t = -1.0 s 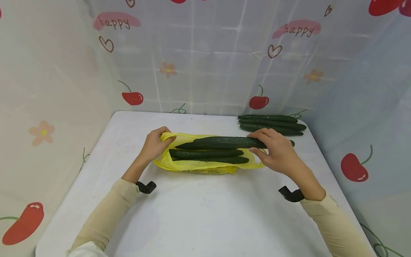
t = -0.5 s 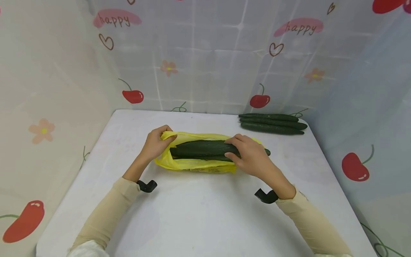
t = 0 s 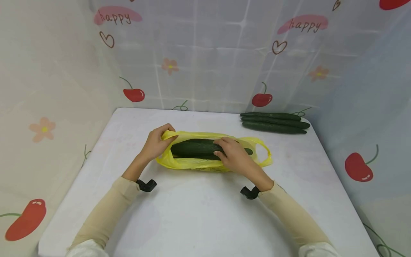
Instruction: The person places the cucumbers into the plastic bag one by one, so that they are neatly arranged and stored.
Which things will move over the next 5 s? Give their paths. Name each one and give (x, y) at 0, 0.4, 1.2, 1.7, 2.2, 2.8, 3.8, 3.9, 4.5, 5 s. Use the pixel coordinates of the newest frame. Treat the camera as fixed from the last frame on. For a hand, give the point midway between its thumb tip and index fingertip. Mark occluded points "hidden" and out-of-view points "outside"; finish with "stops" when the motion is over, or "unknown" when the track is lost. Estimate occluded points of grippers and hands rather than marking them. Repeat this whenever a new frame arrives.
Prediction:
dark green cucumber: (213, 149) (209, 147) (210, 142) stops
dark green cucumber: (274, 128) (274, 128) (274, 128) (274, 128) (274, 128) (274, 128) (277, 133) (278, 135) stops
right hand: (216, 149) (213, 145) (217, 141) (223, 145) (254, 133) (273, 127) (279, 133) stops

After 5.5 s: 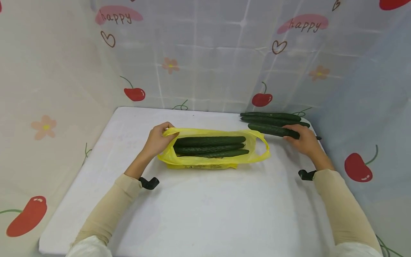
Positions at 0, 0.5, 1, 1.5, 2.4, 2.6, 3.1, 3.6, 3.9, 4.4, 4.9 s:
dark green cucumber: (283, 132) (282, 128) (271, 129) (248, 134) (213, 147) (211, 147) (211, 148) (210, 148) (210, 144) stops
right hand: (285, 133) (284, 129) (274, 130) (252, 136) (214, 147) (211, 146) (210, 146) (210, 147) (209, 142) stops

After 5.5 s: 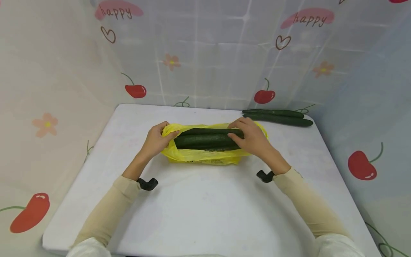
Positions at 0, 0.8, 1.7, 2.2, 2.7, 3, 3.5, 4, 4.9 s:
dark green cucumber: (278, 119) (277, 119) (279, 130) (282, 129) (282, 125) (268, 129) (233, 144) (216, 144) (211, 155)
left hand: (176, 134) (176, 135) (177, 134) (175, 141) (173, 156) (170, 155) (169, 153) (169, 153) (171, 146)
right hand: (231, 133) (271, 117) (283, 131) (287, 131) (295, 130) (284, 134) (241, 144) (219, 143) (215, 157)

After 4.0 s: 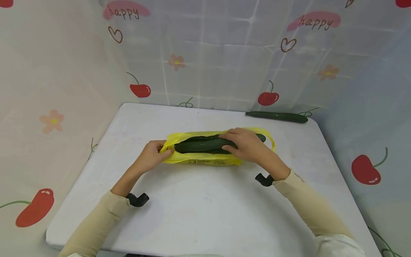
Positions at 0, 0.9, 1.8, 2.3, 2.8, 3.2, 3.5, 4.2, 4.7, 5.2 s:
dark green cucumber: (220, 145) (214, 155) (215, 157) (217, 162) stops
left hand: (173, 153) (176, 145) (169, 140) stops
right hand: (223, 144) (219, 158) (218, 160) (230, 152) (253, 136) (270, 126) (278, 123) (281, 118) (286, 123) (286, 124)

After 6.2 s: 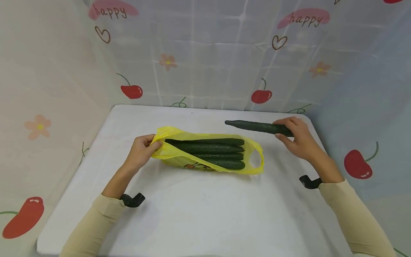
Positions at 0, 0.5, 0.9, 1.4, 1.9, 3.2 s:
dark green cucumber: (262, 128) (234, 142) (212, 150) (205, 152) (206, 155) hidden
right hand: (278, 132) (252, 144) (224, 151) (207, 151) (209, 158) (254, 157)

